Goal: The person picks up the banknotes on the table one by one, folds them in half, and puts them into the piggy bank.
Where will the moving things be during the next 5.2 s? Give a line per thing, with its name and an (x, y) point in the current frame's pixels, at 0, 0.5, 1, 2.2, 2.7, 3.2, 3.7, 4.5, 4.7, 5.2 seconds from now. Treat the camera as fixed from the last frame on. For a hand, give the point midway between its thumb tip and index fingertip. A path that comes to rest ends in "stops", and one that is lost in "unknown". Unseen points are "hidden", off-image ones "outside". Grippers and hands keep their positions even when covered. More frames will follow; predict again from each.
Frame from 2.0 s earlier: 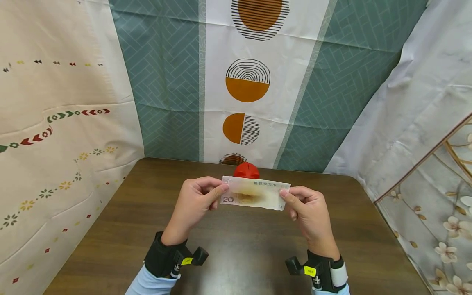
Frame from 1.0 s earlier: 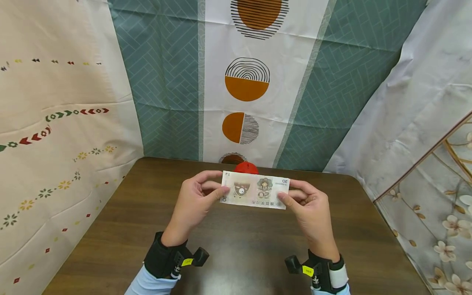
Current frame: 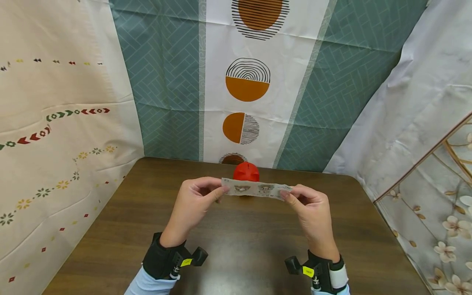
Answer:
20 yuan play banknote: (256, 189) (253, 188) (255, 190) (255, 189) (254, 192) (253, 192) (243, 210) (247, 215) (250, 206) (251, 205)
left hand: (224, 189) (222, 186) (223, 184) (222, 188) (225, 190) (223, 189) (227, 196) (237, 197) stops

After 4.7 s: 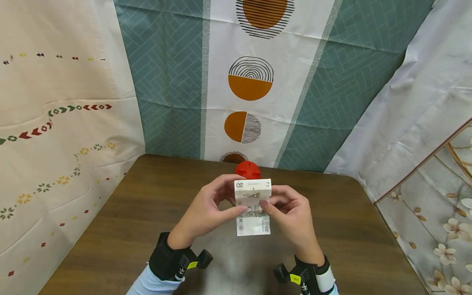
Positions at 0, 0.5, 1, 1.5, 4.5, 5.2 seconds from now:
20 yuan play banknote: (253, 205) (254, 204) (254, 209) (253, 216) (253, 218) (253, 220)
right hand: (262, 198) (266, 195) (265, 197) (265, 202) (259, 207) (256, 210)

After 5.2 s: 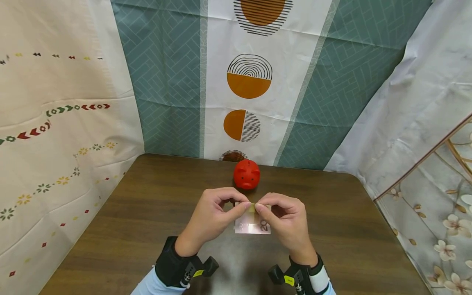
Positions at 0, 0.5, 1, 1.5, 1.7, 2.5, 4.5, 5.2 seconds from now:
20 yuan play banknote: (252, 219) (251, 222) (253, 220) (252, 191) (252, 192) (254, 215) stops

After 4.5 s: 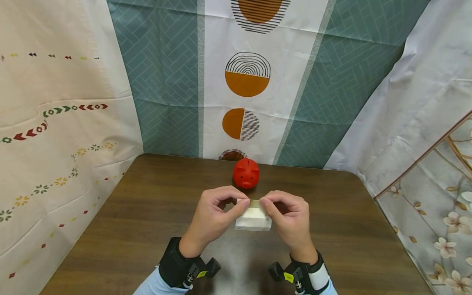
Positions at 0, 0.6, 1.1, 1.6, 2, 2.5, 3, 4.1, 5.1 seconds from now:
20 yuan play banknote: (253, 215) (252, 216) (251, 216) (247, 200) (256, 190) (253, 210) (253, 215) (249, 211) (250, 188)

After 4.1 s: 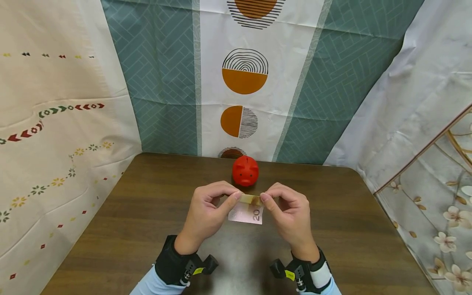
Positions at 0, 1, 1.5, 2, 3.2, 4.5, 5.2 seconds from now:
20 yuan play banknote: (247, 209) (248, 186) (251, 207) (252, 213) (250, 210) (251, 188) (249, 212)

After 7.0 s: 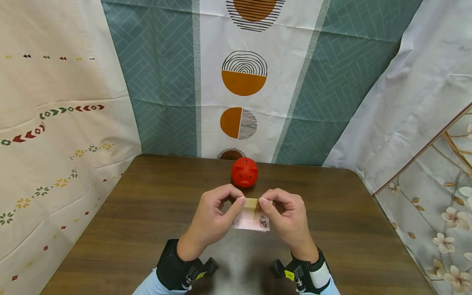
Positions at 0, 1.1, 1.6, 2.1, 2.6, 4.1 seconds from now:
20 yuan play banknote: (251, 215) (251, 195) (246, 202) (250, 213) (250, 214) (247, 200)
left hand: (241, 202) (249, 197) (239, 190) (246, 204) (243, 204) unknown
right hand: (258, 203) (251, 192) (254, 197) (250, 205) (252, 204) (254, 194)

